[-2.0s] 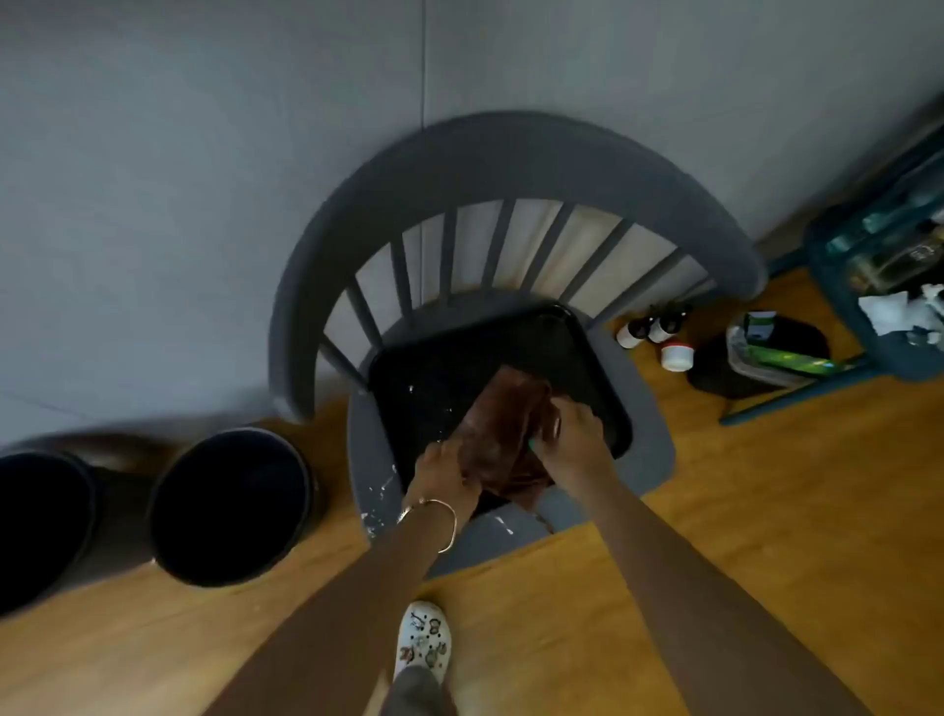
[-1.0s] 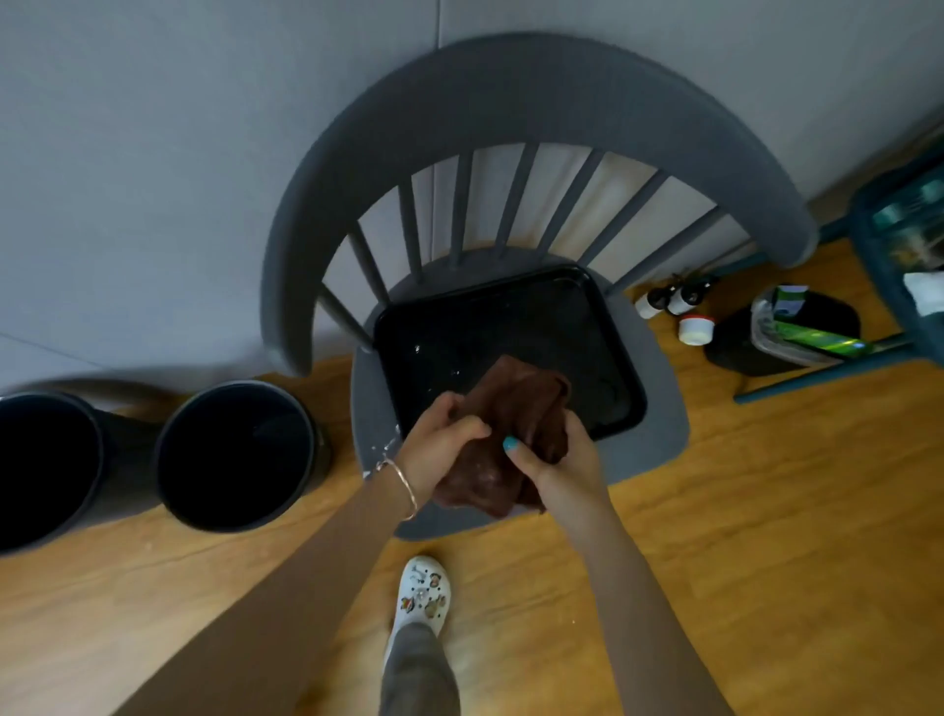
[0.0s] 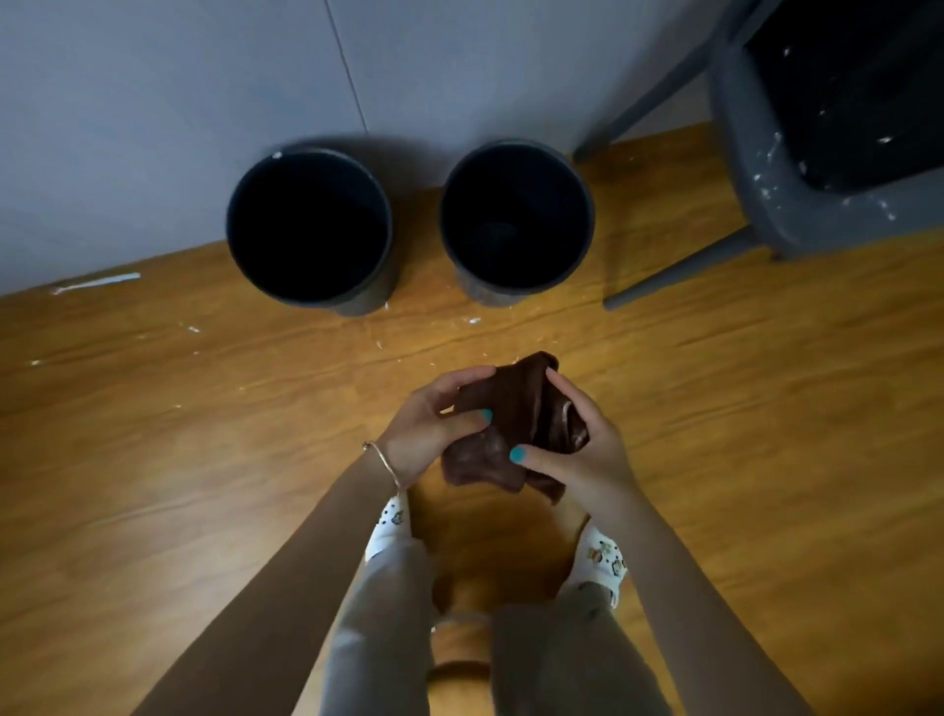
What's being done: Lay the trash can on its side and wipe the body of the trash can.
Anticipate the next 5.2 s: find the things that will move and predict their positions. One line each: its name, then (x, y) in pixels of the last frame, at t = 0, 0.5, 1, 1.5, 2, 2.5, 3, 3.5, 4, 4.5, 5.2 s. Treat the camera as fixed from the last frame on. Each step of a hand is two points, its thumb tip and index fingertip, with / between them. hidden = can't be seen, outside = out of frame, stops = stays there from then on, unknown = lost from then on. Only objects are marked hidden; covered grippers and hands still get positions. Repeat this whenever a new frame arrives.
brown rag: (513, 421) (523, 390) (554, 401) (581, 449) (612, 491) (596, 450) (586, 379) (593, 408) (569, 461) (544, 461) (520, 412)
black plastic trash can: (515, 224) (515, 224) (515, 224) (515, 224) (515, 224) (515, 224) (509, 237) (522, 309) (529, 415) stops
left hand: (482, 422)/(492, 376) (507, 405)/(511, 374) (539, 411)/(543, 388) (573, 441)/(559, 426) (602, 518)/(590, 498) (542, 425)/(554, 419) (537, 301)/(538, 275) (525, 290)/(513, 276) (487, 412)/(478, 408) (484, 413)/(477, 409) (470, 407)/(468, 379)
right hand: (512, 457)/(539, 374) (522, 413)/(538, 372) (563, 418)/(575, 380) (593, 462)/(676, 432) (615, 501)/(658, 456) (632, 446)/(615, 410) (602, 362)/(608, 349) (610, 395)/(621, 378) (572, 452)/(588, 430) (542, 454)/(557, 432) (507, 424)/(528, 404)

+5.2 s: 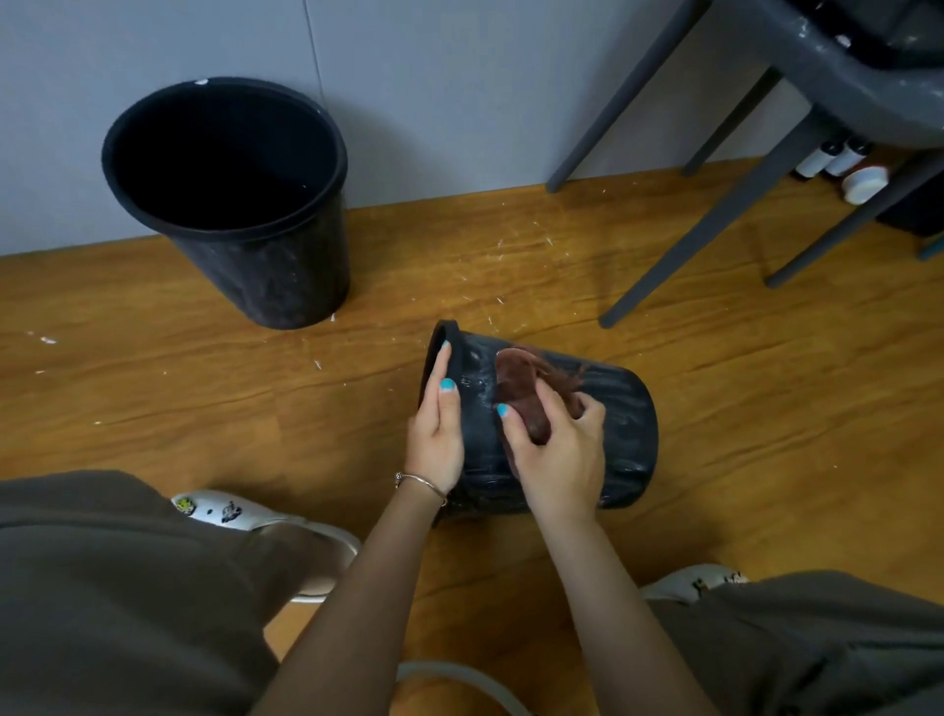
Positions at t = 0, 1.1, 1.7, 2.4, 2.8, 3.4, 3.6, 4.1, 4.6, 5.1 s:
brown rag: (525, 393) (562, 399) (492, 393) (492, 398) (499, 374) (517, 387) (531, 394) (564, 402) (586, 402) (557, 398)
left hand: (448, 384)/(445, 344) (452, 375)/(446, 336) (458, 362)/(446, 326) (451, 366)/(440, 332) (458, 378)/(446, 341) (457, 373)/(447, 337) (457, 376)/(447, 341) (471, 372)/(450, 336) (511, 397)/(450, 332) (506, 403)/(447, 341)
right hand: (506, 410)/(536, 382) (543, 419)/(558, 393) (483, 404)/(489, 374) (469, 429)/(480, 405) (483, 378)/(510, 352) (507, 388)/(518, 375) (525, 406)/(529, 381) (555, 411)/(561, 387) (579, 401)/(587, 387) (543, 414)/(553, 388)

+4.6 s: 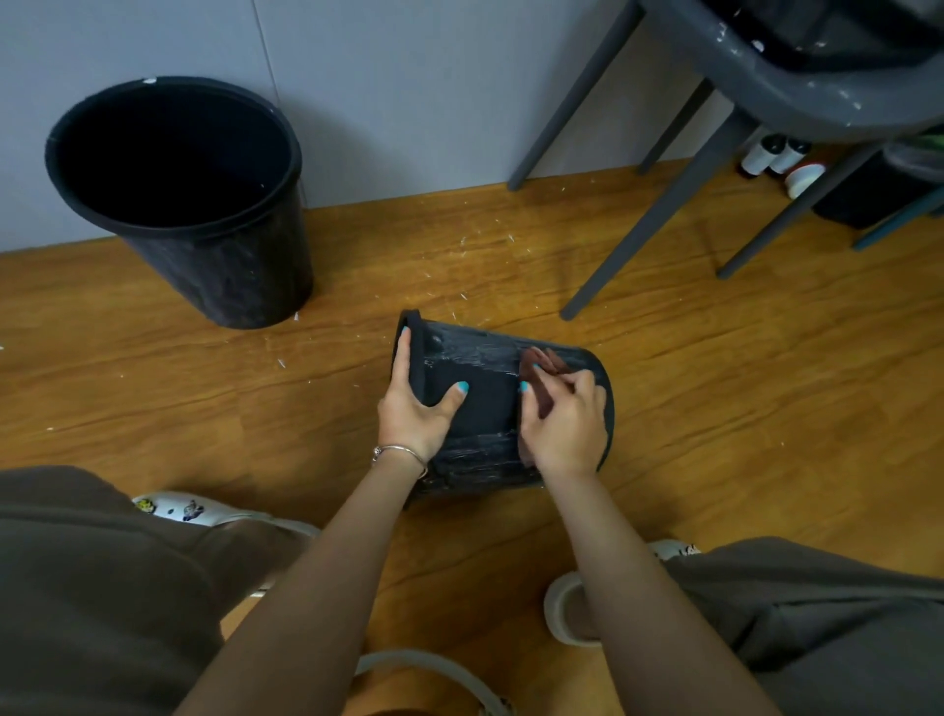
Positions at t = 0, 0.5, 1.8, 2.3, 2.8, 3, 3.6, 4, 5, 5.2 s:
brown rag: (538, 387) (510, 384) (585, 389) (539, 395) (595, 404) (541, 411) (601, 431) (576, 431) (600, 415) (589, 406)
black plastic trash can: (499, 406) (500, 409) (496, 407) (495, 410) (493, 411) (492, 410) (493, 409) (496, 410) (500, 433) (495, 435)
left hand: (465, 384)/(404, 323) (460, 390)/(401, 332) (458, 384)/(401, 324) (454, 389)/(397, 327) (454, 384)/(398, 323) (451, 383)/(395, 322) (453, 379)/(397, 319) (457, 379)/(398, 319) (476, 434)/(399, 344) (477, 443)/(401, 351)
right hand: (532, 387)/(539, 373) (497, 400)/(506, 375) (578, 403)/(582, 378) (537, 421)/(535, 393) (588, 425)/(588, 397) (530, 447)/(530, 416) (588, 455)/(591, 430) (569, 471)/(569, 443) (593, 417)/(592, 397) (579, 411)/(582, 398)

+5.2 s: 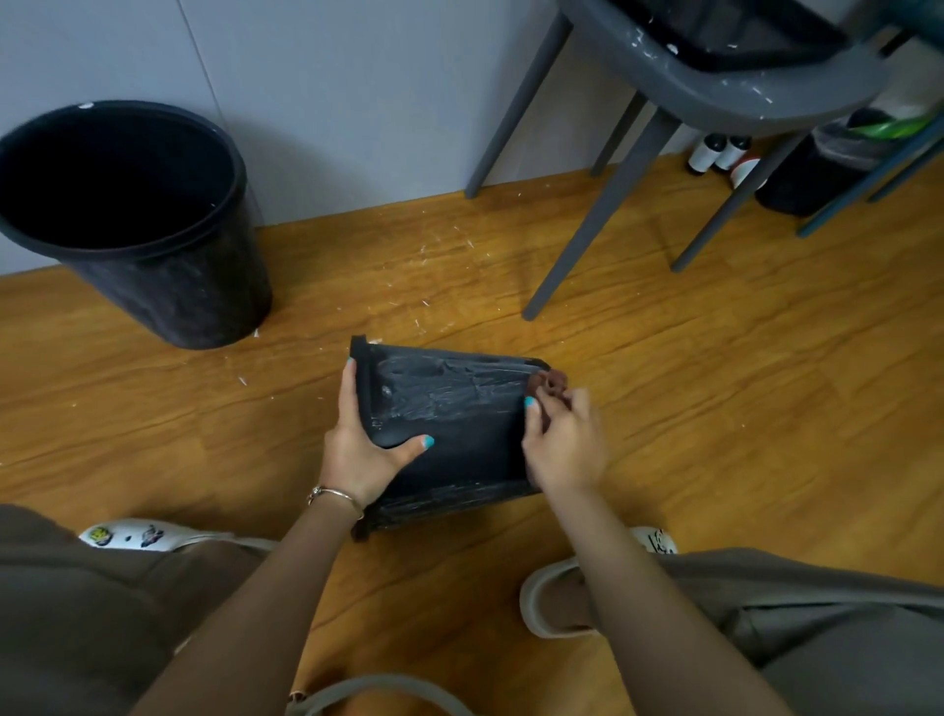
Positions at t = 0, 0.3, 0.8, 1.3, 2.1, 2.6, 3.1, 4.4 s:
brown rag: (544, 399) (556, 403) (524, 416) (524, 408) (494, 412) (398, 422) (395, 414) (409, 403)
left hand: (432, 441)/(351, 356) (430, 439)/(350, 353) (429, 445)/(350, 357) (421, 458)/(347, 360) (421, 455)/(347, 361) (405, 472)/(352, 367) (405, 465)/(351, 364) (406, 473)/(354, 372)
right hand: (535, 404)/(538, 392) (544, 401)/(550, 392) (519, 427)/(519, 412) (523, 411)/(527, 402) (482, 423)/(487, 407) (394, 456)/(387, 434) (389, 440)/(380, 419) (393, 401)/(392, 384)

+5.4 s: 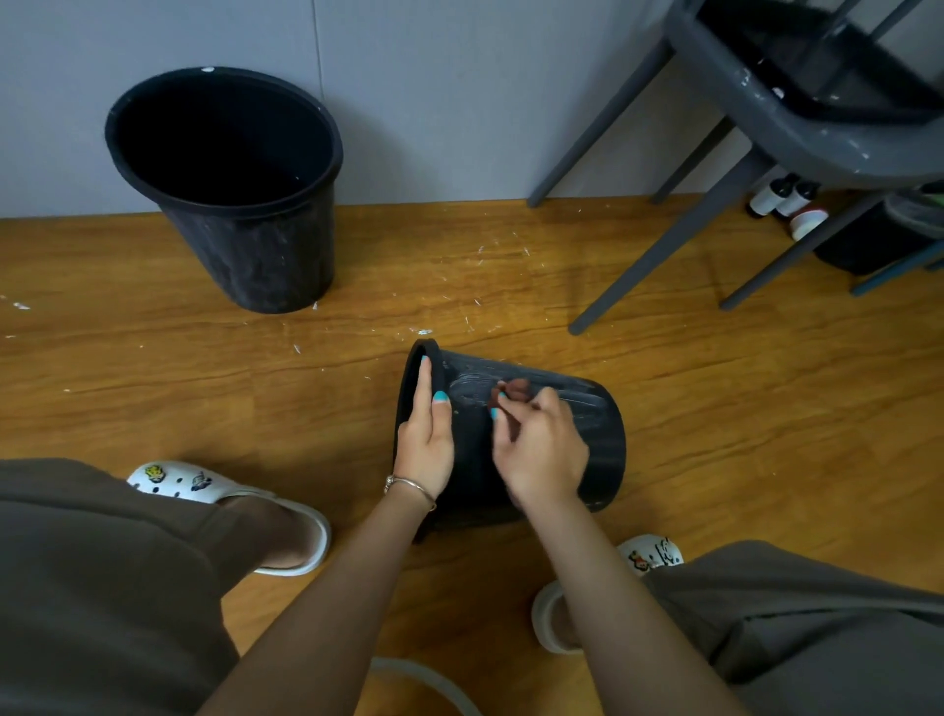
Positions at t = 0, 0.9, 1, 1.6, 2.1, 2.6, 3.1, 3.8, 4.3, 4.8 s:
brown rag: (510, 404) (503, 420) (500, 428) (507, 391) (495, 417) (576, 410) (531, 405) (552, 411) (573, 426) (611, 428)
right hand: (502, 410)/(503, 394) (499, 414)/(497, 396) (505, 409)/(495, 394) (504, 407)/(505, 387) (488, 430)/(491, 421) (565, 419)/(566, 409) (516, 431)/(522, 418) (537, 427)/(539, 414) (570, 436)/(566, 425) (601, 430)/(601, 420)

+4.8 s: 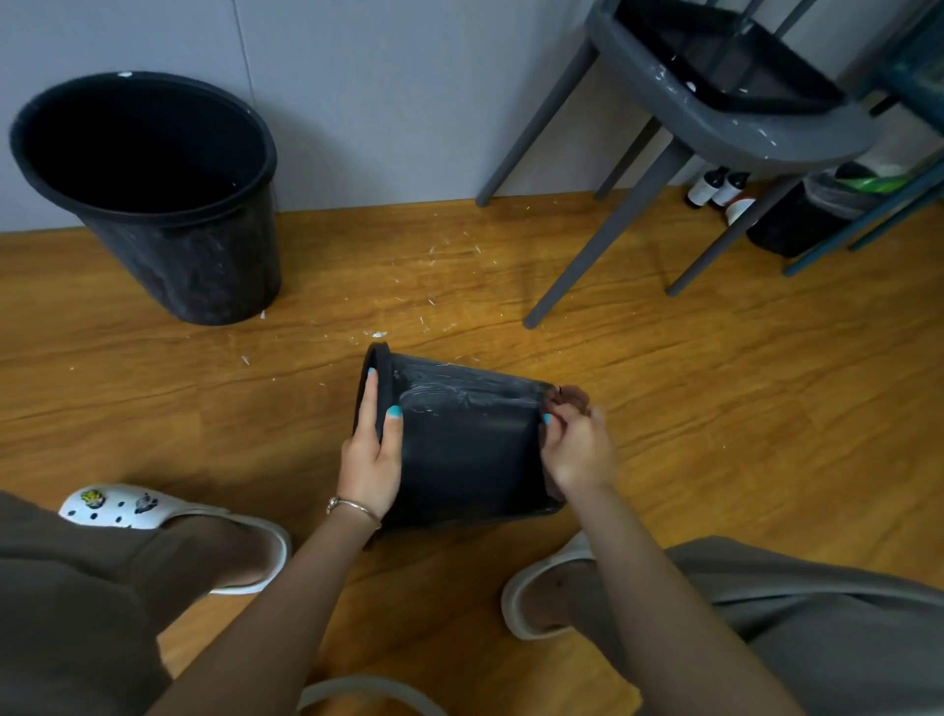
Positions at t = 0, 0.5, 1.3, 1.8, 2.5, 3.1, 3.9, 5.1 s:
brown rag: (562, 413) (536, 414) (569, 435) (545, 419) (548, 381) (521, 374) (541, 383) (551, 377)
black plastic trash can: (460, 441) (457, 444) (463, 456) (439, 417) (439, 405) stops
left hand: (394, 410)/(366, 367) (393, 411)/(367, 369) (392, 419)/(380, 373) (360, 352)/(348, 324) (360, 344)/(337, 318) (362, 347)/(341, 321) stops
right hand: (552, 415)/(553, 406) (523, 430)/(522, 414) (566, 428)/(562, 410) (533, 405)/(548, 386) (546, 359)/(546, 364) (512, 383)/(510, 379) (534, 384)/(533, 384) (546, 357)/(549, 339)

